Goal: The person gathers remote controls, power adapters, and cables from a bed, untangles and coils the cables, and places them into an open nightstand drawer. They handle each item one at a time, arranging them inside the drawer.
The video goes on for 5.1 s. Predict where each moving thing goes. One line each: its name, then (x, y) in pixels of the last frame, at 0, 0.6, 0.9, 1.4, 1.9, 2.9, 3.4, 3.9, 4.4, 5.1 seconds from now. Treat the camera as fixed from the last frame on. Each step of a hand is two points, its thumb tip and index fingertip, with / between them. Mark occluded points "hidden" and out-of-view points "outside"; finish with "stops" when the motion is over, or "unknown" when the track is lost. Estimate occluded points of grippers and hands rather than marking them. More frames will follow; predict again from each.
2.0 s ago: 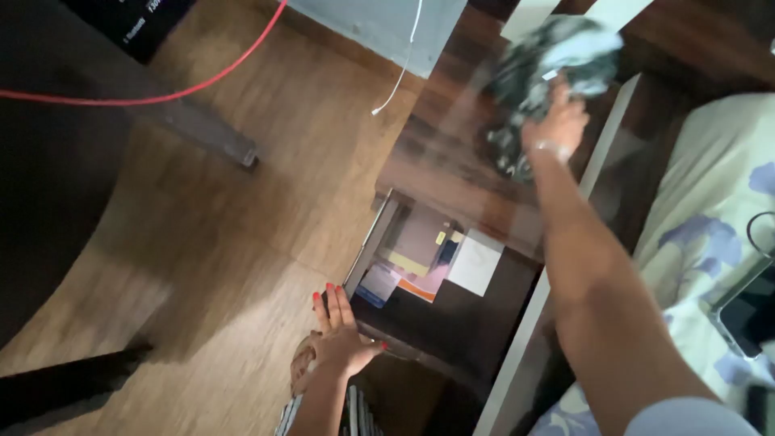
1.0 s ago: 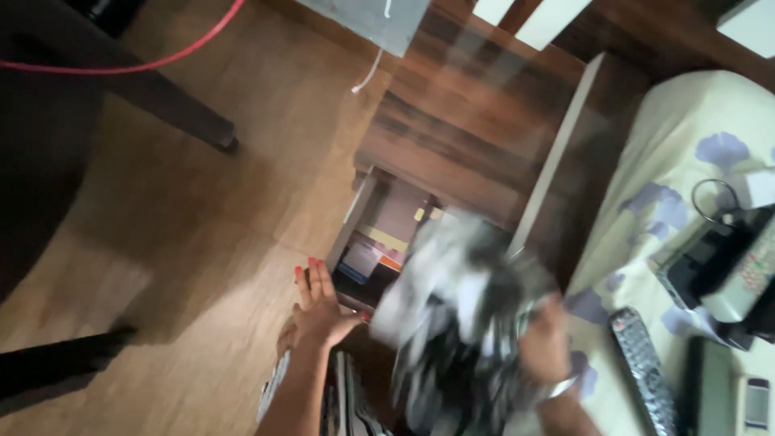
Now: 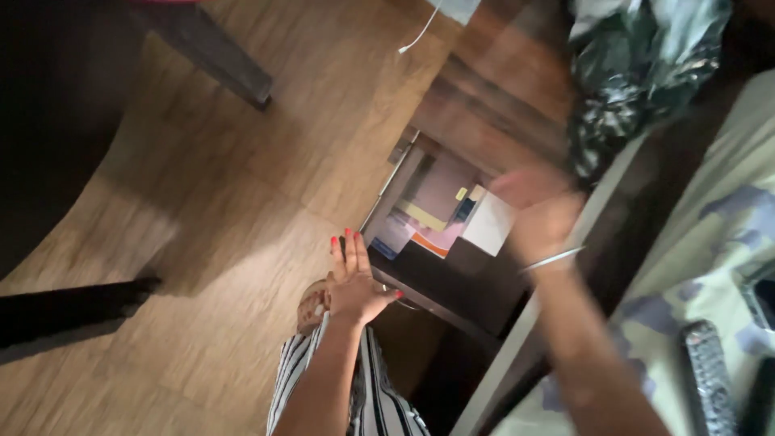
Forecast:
small white and blue packet: (391, 237) (392, 226) (471, 224) (484, 191) (485, 211) (395, 231) (392, 236) stops
left hand: (402, 295)/(353, 234) (400, 287)/(356, 224) (401, 292)/(379, 214) (404, 289)/(382, 219) (402, 291)/(383, 221) (404, 297)/(380, 220) (402, 299)/(381, 222) (400, 298)/(378, 222) stops
right hand: (505, 186)/(508, 179) (392, 223)/(404, 215) (465, 237)/(470, 229) (518, 180)/(519, 173) (495, 237)/(499, 228) (410, 228)/(414, 222) (401, 243)/(399, 232) (445, 248)/(445, 249) (487, 197)/(481, 198) (480, 211)/(486, 208)

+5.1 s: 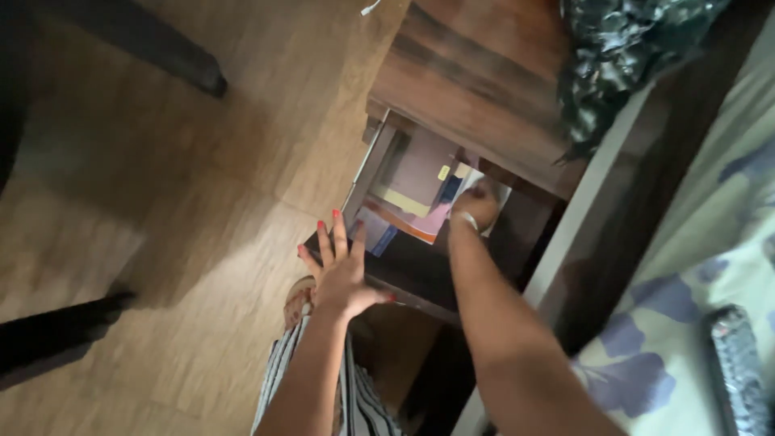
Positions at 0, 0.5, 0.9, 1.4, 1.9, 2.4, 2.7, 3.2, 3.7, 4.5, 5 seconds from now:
dark green and white patterned cloth: (624, 51) (624, 51) (624, 51) (624, 51) (606, 38) (486, 162) outside outside outside outside outside
large black TV remote: (739, 369) (739, 369) (739, 369) (739, 369) (739, 369) (739, 369) (739, 369) (739, 369) (746, 389) outside outside
left hand: (395, 302)/(360, 221) (397, 301)/(370, 227) (394, 299)/(367, 227) (395, 300)/(368, 229) (390, 301)/(360, 228) (409, 263)/(359, 223) (573, 415)/(539, 341) (651, 298)/(602, 294) (723, 371)/(687, 330) outside (735, 416)/(755, 385)
right hand: (478, 187)/(483, 184) (474, 166)/(480, 158) (467, 154)/(486, 147) (439, 233)/(458, 218) (604, 27)/outside (525, 204)/(534, 175) outside outside outside outside unknown

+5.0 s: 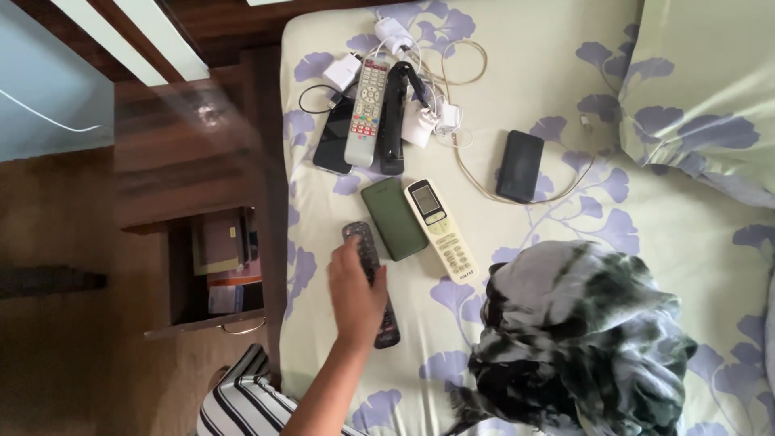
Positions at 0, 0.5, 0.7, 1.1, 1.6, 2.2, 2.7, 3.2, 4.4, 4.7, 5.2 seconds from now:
dark green and white patterned cloth: (548, 341) (614, 336) (575, 309) (517, 256) (509, 305) (668, 322) (498, 365) (346, 329) (451, 361) (346, 337) (311, 324)
cream AC remote: (440, 230) (458, 245) (499, 247) (496, 280) (489, 340) (470, 320) (420, 411) stops
black folded selfie stick: (395, 113) (395, 113) (395, 113) (395, 113) (395, 113) (395, 113) (395, 113) (395, 113) (474, 261) (543, 287) (545, 310)
left hand: (385, 265)/(362, 242) (470, 278)/(454, 276) (477, 322)/(472, 310) (472, 394)/(470, 361) (484, 334)/(475, 336) (507, 380)/(451, 310) (464, 361)/(463, 304) (339, 398)/(350, 370) (375, 391)/(386, 319) (281, 367)/(302, 332) (268, 366)/(270, 328)

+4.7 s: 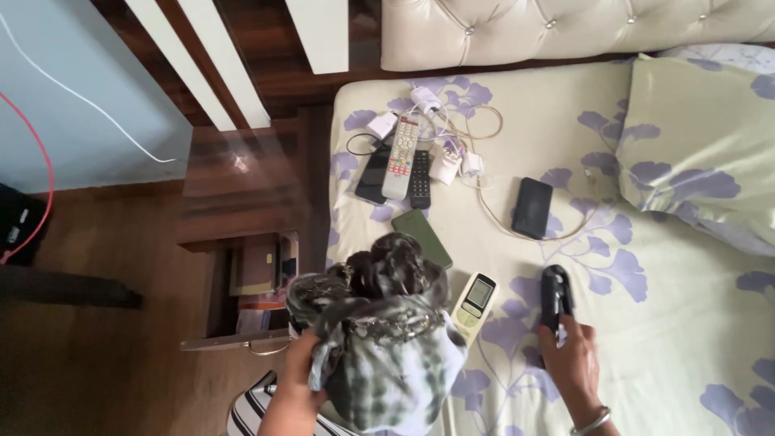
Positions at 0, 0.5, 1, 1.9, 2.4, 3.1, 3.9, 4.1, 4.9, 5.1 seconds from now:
dark green and white patterned cloth: (381, 333) (349, 319) (292, 229) (325, 272) (392, 315) (403, 303) (329, 307) (323, 303) (303, 277) (299, 258)
light grey remote with coloured buttons: (401, 157) (416, 152) (387, 249) (402, 245) (406, 256) (440, 221) (496, 241) (498, 240) (512, 257) (512, 257)
small black remote: (419, 179) (419, 179) (419, 179) (419, 179) (419, 179) (419, 179) (419, 179) (419, 179) (437, 177) (407, 244)
left hand: (330, 341)/(349, 317) (317, 345)/(320, 315) (337, 260)/(294, 201) (331, 291)/(299, 241) (396, 312)/(388, 262) (413, 327)/(413, 277) (326, 309)/(297, 271) (313, 302)/(283, 264) (304, 279)/(264, 246) (330, 287)/(287, 241)
right hand: (547, 323)/(567, 310) (395, 187)/(428, 170) (393, 308)/(402, 252) (416, 324)/(414, 269) (415, 320)/(431, 264) (441, 287)/(449, 244) (493, 274)/(519, 257) (494, 261)/(513, 241) (433, 204)/(445, 201) (414, 270)/(420, 256)

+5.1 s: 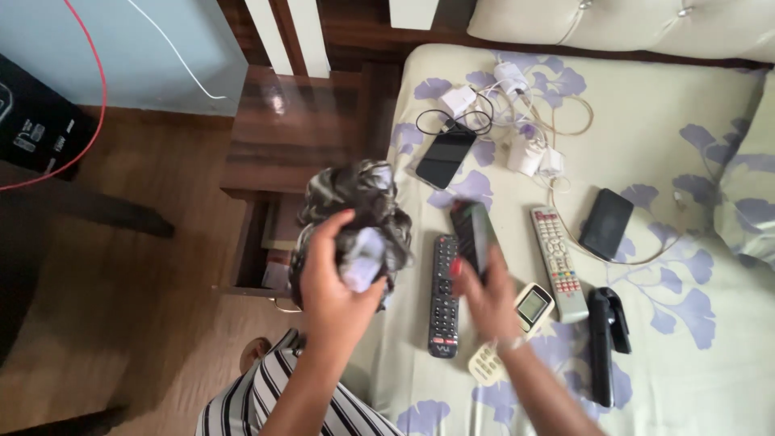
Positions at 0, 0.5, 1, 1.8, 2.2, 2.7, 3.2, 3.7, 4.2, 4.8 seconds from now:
dark green and white patterned cloth: (355, 236) (428, 276) (428, 294) (378, 287) (358, 271) (372, 272) (365, 281) (436, 242) (468, 293) (375, 297)
small black remote: (472, 237) (504, 341) (557, 323) (522, 231) (533, 241) stops
black smartphone: (446, 155) (446, 155) (446, 155) (446, 155) (455, 143) (752, 383) (754, 431) stops
black power bank: (605, 223) (605, 223) (605, 223) (605, 223) (605, 223) (605, 223) (624, 215) (561, 246) (621, 235) (637, 242)
left hand: (382, 271)/(346, 216) (445, 342)/(448, 294) (446, 347)/(431, 291) (375, 312)/(347, 258) (361, 287)/(326, 243) (374, 289)/(340, 244) (373, 304)/(332, 256) (467, 286)/(468, 233) (471, 322)/(465, 258) (356, 269)/(345, 241)
right hand: (464, 263)/(471, 248) (508, 309)/(483, 260) (503, 297)/(508, 284) (474, 208)/(505, 192) (431, 171)/(480, 146) (687, 382)/(770, 383) (586, 218)/(637, 217) (561, 256)/(579, 240) (638, 236)/(637, 233) (398, 302)/(407, 249)

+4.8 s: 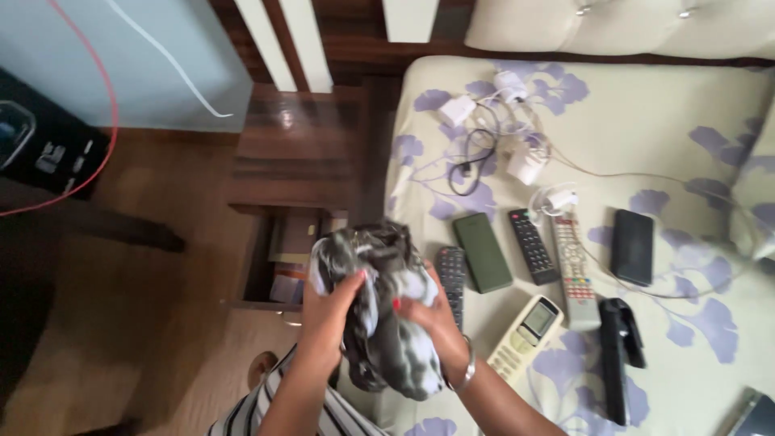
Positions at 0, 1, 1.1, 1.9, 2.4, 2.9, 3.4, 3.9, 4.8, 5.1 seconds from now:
dark green and white patterned cloth: (378, 303) (320, 132) stops
white charger with white cable: (558, 200) (560, 194) (555, 197) (587, 276) (645, 279) (546, 275) (648, 287) (600, 286) (571, 304) (576, 337)
left hand: (357, 275)/(346, 247) (392, 316)/(397, 314) (409, 334)/(411, 329) (583, 338)/(553, 252) (575, 320)/(553, 303) (547, 317)/(531, 269) (465, 252)/(467, 268) (569, 378)/(562, 359) (568, 413)/(545, 407) (511, 362)/(509, 358)
right hand: (400, 307)/(408, 253) (562, 211)/(565, 196) (563, 204)/(559, 185) (590, 297)/(603, 255) (660, 287)/(657, 241) (586, 307)/(556, 263) (665, 306)/(651, 254) (593, 301)/(600, 261) (580, 317)/(578, 273) (631, 362)/(604, 312)

